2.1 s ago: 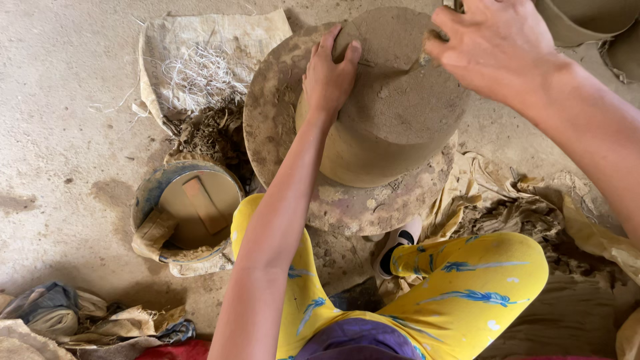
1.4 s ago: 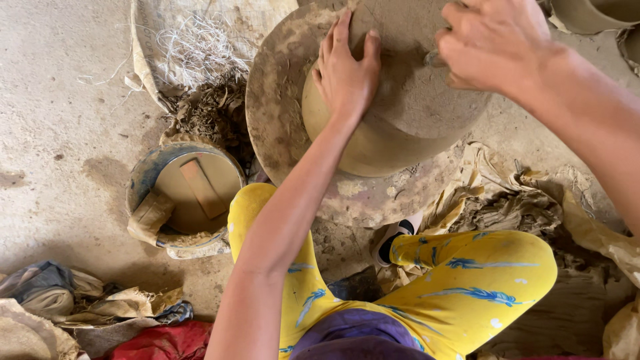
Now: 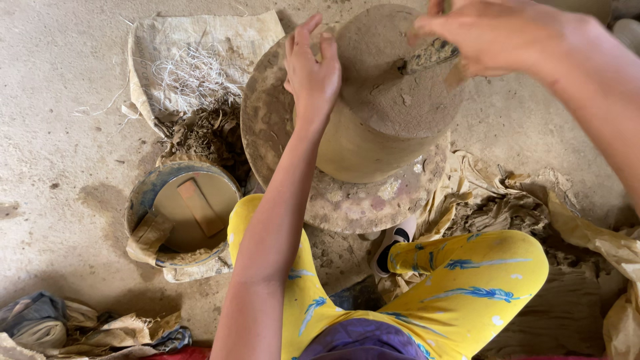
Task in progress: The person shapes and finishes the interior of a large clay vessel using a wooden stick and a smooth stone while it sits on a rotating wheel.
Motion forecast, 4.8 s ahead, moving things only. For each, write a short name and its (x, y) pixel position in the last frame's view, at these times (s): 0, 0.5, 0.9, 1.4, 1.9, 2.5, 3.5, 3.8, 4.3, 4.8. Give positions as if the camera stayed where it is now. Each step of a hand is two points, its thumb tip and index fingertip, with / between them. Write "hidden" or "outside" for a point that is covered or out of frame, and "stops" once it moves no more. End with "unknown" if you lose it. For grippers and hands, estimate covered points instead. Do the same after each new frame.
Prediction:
large clay pot: (388, 92) (382, 100) (382, 105) (382, 105) (384, 109) (390, 119) (388, 120) (391, 118) (397, 120) (406, 125)
clay-covered knife: (430, 56) (520, 22) (503, 96) (506, 80) (441, 188) (423, 175) (416, 174) (409, 167) (416, 173) (411, 213)
left hand: (328, 38)/(320, 16) (381, 81)/(393, 24) (357, 45)/(361, 50) (211, 51)/(219, 47) (308, 42)/(279, 24) (323, 47)/(303, 33) (302, 54)/(266, 40) (309, 88)/(284, 69) (305, 86)/(286, 63) (321, 135)/(291, 117)
right hand: (440, 72)/(418, 30) outside (546, 100)/(535, 104) (518, 107)/(507, 106) (444, 198)/(449, 175) (417, 192)/(430, 171) (408, 183)/(429, 154) (415, 183)/(422, 163) (418, 194)/(420, 172) (435, 227)/(421, 206)

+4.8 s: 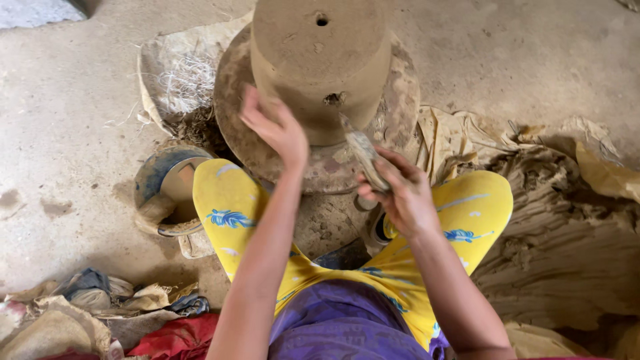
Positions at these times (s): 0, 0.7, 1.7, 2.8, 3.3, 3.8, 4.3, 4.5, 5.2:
large clay pot: (320, 62) (323, 70) (317, 61) (324, 73) (323, 74) (326, 81) (320, 71) (322, 67) (322, 66)
clay-covered knife: (363, 153) (398, 140) (428, 136) (391, 118) (382, 118) (379, 106) (377, 118) stops
left hand: (281, 99)/(255, 89) (304, 106)/(301, 101) (253, 82)/(230, 71) (248, 34)/(255, 51) (247, 28)/(253, 56) (247, 32)/(256, 33) (252, 30)/(259, 47) (246, 23)/(255, 38) (268, 75)/(254, 62)
right hand: (383, 160)/(375, 147) (414, 158)/(410, 139) (440, 152)/(435, 142) (394, 146)/(396, 115) (395, 149)/(395, 119) (393, 135)/(385, 102) (389, 118)/(386, 110) (389, 111)/(385, 107) (391, 119)/(389, 111)

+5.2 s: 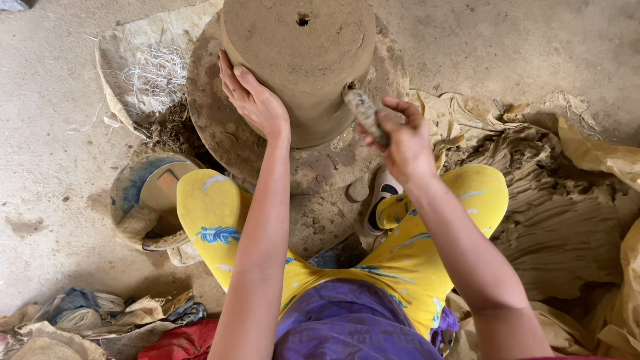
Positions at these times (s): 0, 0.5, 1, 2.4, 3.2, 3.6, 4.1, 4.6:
large clay pot: (298, 62) (301, 69) (304, 75) (302, 66) (303, 51) (297, 47) (299, 43) (297, 63)
round pottery wheel: (298, 98) (298, 98) (298, 98) (302, 101) (308, 90) (303, 93) (299, 101) (299, 101)
clay-covered knife: (365, 114) (362, 112) (364, 148) (404, 154) (407, 150) (429, 115) outside (404, 96)
left hand: (237, 69)/(219, 53) (237, 71)/(222, 51) (226, 65)/(214, 43) (270, 104)/(255, 100) (206, 42)/(199, 21) outside/(219, 2) outside (211, 1)/(226, 11)
right hand: (378, 114)/(375, 104) (372, 129)/(381, 108) (385, 162)/(369, 157) (428, 170)/(413, 155) (430, 165)/(414, 152) (433, 131)/(419, 123) outside (404, 120)/(412, 99)

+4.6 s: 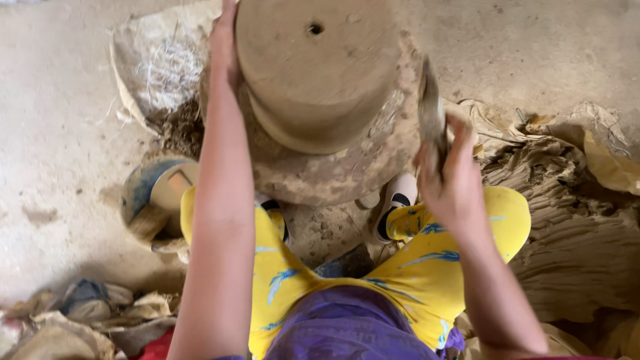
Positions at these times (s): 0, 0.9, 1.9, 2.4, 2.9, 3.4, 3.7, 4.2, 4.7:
large clay pot: (317, 68) (323, 82) (320, 84) (314, 83) (316, 81) (317, 114) stops
clay-covered knife: (431, 115) (374, 148) (371, 134) (373, 129) (372, 138) (370, 156) (385, 189) (397, 166) (424, 158)
left hand: outside/(247, 8) (234, 24)/(254, 39) (237, 35)/(245, 27) (235, 38)/(248, 23) (228, 36)/(244, 26) (303, 144)/(305, 138) (339, 145)/(351, 147) (344, 165)/(341, 159) (319, 174)/(322, 167)
right hand: (428, 141)/(439, 119) (379, 174)/(391, 162) (377, 130)/(365, 135) (378, 158)/(390, 134) (376, 168)/(390, 141) (390, 168)/(378, 170) (391, 201)/(391, 194) (415, 174)/(415, 164) (442, 162)/(438, 161)

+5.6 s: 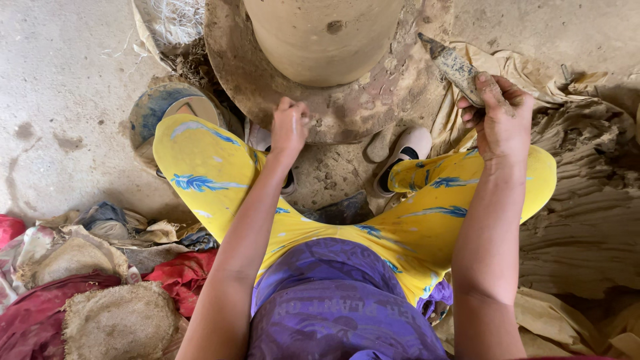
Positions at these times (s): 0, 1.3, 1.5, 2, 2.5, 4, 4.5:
large clay pot: (323, 35) outside outside outside outside outside outside
left hand: (306, 124)/(311, 119) outside outside outside outside outside outside
right hand: (479, 75)/(476, 78) outside outside outside outside outside outside

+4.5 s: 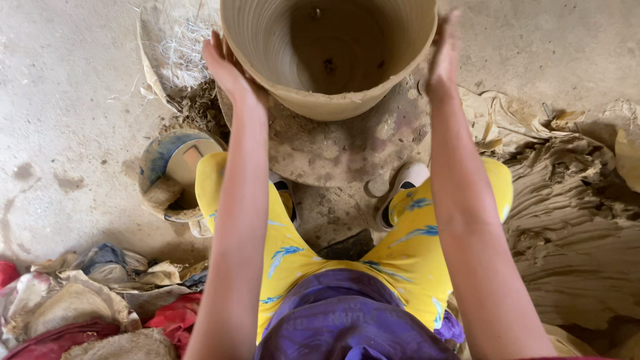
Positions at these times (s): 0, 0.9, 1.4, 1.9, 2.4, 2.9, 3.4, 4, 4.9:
large clay pot: (328, 50) (321, 28) (328, 89) (328, 89) (328, 89) (328, 89) (272, 3) (278, 3) (277, 8)
smooth dark stone: hidden hidden (228, 336) (224, 305) (237, 295) (334, 8) (370, 18) (369, 14) (366, 8)
long wooden stick: hidden hidden hidden (433, 147) (461, 115) (385, 130) (408, 125) (353, 117) (406, 120)
left hand: (207, 42)/(217, 29) (245, 41)/(199, 15) (148, 260)/(132, 265) (254, 274)/(227, 266) (254, 285)/(225, 282) (178, 29)/(193, 9) (330, 9)/(320, 20) (339, 9)/(335, 26) outside/(322, 11)
right hand: (456, 25)/(441, 20) (390, 149)/(395, 158) (453, 127)/(451, 129) (427, 137)/(432, 131) (415, 147)/(436, 139) (348, 152)/(346, 157) (348, 144)/(352, 138) (333, 143)/(338, 131) (351, 136)/(360, 121)

